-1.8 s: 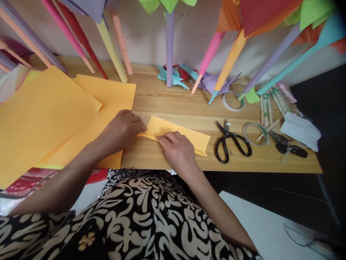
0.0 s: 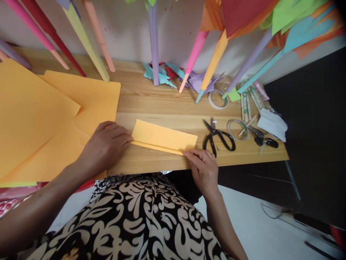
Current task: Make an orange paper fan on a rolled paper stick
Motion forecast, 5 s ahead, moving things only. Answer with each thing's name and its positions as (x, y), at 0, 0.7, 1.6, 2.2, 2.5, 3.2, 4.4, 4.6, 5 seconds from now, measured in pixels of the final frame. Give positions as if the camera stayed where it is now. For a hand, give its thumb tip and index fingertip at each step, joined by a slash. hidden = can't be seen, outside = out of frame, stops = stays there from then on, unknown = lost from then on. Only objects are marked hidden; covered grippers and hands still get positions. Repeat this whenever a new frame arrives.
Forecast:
orange paper fan with rolled stick: (154, 143) (157, 140) (153, 146) (154, 144) (155, 144) (154, 146) (151, 149) stops
left hand: (131, 139)/(133, 143) (130, 133)/(134, 139) (127, 140)/(131, 142) (127, 135)/(131, 140) (128, 137)/(132, 137) (128, 140)/(130, 144) (125, 134)/(136, 140) (125, 137)/(135, 142) (121, 137)/(133, 141)
right hand: (191, 156)/(183, 152) (187, 156)/(185, 151) (186, 157)/(184, 155) (188, 156)/(186, 152) (185, 156)/(184, 152) (186, 159)/(183, 154) (135, 149)/(134, 147) (133, 150)/(133, 149) (133, 150)/(133, 150)

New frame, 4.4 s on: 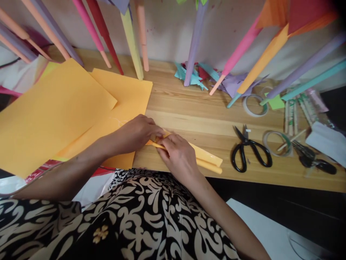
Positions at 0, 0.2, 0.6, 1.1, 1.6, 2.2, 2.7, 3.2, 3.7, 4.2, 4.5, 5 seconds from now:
orange paper fan with rolled stick: (176, 149) (175, 150) (174, 150) (174, 151) (177, 151) (179, 151) (179, 149) (181, 149) (182, 148) (183, 147) stops
left hand: (153, 131)/(162, 139) (152, 134)/(160, 140) (151, 134)/(161, 139) (151, 148)/(152, 147) (151, 144)/(154, 146) (153, 141)/(156, 144) (154, 140)/(158, 140) (159, 136)/(158, 140) (162, 133)/(159, 137) (163, 135)/(163, 137) (164, 132)/(165, 135) (165, 129)/(166, 132)
right hand: (159, 147)/(159, 145) (158, 148)/(158, 147) (158, 148)/(158, 148) (171, 155)/(167, 152) (216, 174)/(212, 169) (213, 173)/(214, 171) (214, 172)/(213, 166) (213, 171)/(215, 170) (216, 169)/(215, 168) (219, 169)/(216, 166) (215, 172)/(217, 170) (216, 170)/(217, 170)

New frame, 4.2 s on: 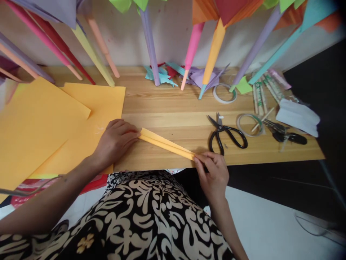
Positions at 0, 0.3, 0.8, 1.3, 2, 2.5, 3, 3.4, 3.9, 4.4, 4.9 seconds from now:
orange paper fan with rolled stick: (160, 143) (161, 144) (161, 142) (162, 141) (163, 138) (163, 139) (158, 128) (146, 129) (133, 123) (113, 102) (116, 105)
left hand: (137, 136)/(140, 137) (138, 133)/(142, 135) (139, 129)/(141, 132) (141, 127)/(144, 130) (143, 129)/(145, 128) (145, 126)/(143, 128) (135, 116)/(140, 112) (143, 116)/(153, 117) (127, 109)/(141, 112) (104, 91)/(124, 94) (104, 87)/(124, 86)
right hand: (196, 158)/(194, 156) (194, 161)/(195, 159) (195, 160)/(195, 160) (197, 158)/(196, 155) (195, 158)/(195, 153) (198, 156)/(192, 153) (156, 130)/(156, 138) (145, 130)/(144, 136) (131, 116)/(129, 130) (147, 148)/(145, 161) (158, 148)/(147, 150)

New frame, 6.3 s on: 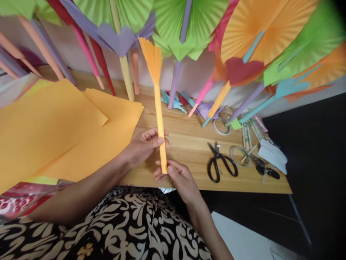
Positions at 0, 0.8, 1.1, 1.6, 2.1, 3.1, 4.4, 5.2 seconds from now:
orange paper fan with rolled stick: (158, 107) (154, 138) (154, 143) (152, 150) (157, 149) (158, 151) (184, 166) (193, 168)
left hand: (166, 140)/(167, 136) (160, 132)/(159, 138) (156, 129)/(159, 132) (150, 128)/(153, 133) (156, 132)/(158, 130) (157, 132)/(161, 133) (156, 133)/(154, 122) (120, 125)/(119, 112)
right hand: (166, 166)/(155, 162) (159, 172)/(148, 168) (161, 167)/(152, 170) (163, 169)/(151, 173) (163, 168)/(153, 161) (165, 166)/(153, 168) (186, 175)/(180, 181) (208, 181)/(203, 171)

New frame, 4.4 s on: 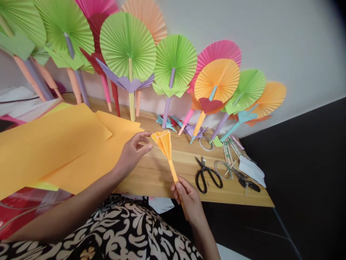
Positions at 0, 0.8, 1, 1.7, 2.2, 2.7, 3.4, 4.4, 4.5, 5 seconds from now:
orange paper fan with rolled stick: (174, 172) (184, 176) (181, 180) (180, 171) (168, 164) (148, 129) (166, 144) stops
orange paper sheet: (54, 144) (54, 144) (54, 144) (54, 144) (54, 144) (97, 123) (25, 146) (115, 175) (111, 193) (119, 190)
left hand: (153, 144)/(151, 136) (126, 137)/(126, 128) (146, 150)/(150, 138) (129, 150)/(132, 145) (111, 150)/(111, 151) (116, 168)/(119, 163) (83, 155)/(82, 146) (100, 190)/(111, 187) (101, 197)/(110, 196) (101, 192)/(111, 185)
right hand: (176, 181)/(171, 188) (194, 187)/(189, 177) (193, 187)/(186, 178) (190, 175)/(184, 168) (178, 165)/(174, 160) (154, 131)/(150, 126) (156, 152)/(159, 138) (125, 230)/(117, 219) (170, 224)/(164, 214) (159, 190)/(153, 184)

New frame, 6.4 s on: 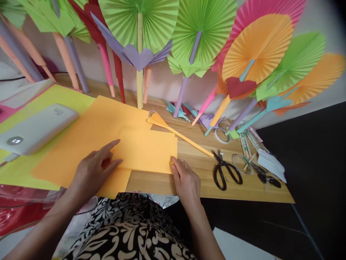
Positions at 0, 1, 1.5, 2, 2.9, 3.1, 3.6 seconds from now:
left hand: (118, 155)/(118, 141) (118, 157)/(119, 147) (118, 157)/(120, 147) (118, 157)/(121, 150) (116, 160)/(125, 152) (153, 194)/(160, 184) (156, 204)/(161, 183)
right hand: (175, 165)/(172, 158) (174, 170)/(171, 166) (175, 171)/(170, 167) (175, 172)/(170, 167) (175, 172)/(169, 166) (175, 173)/(169, 166) (155, 195)/(159, 174)

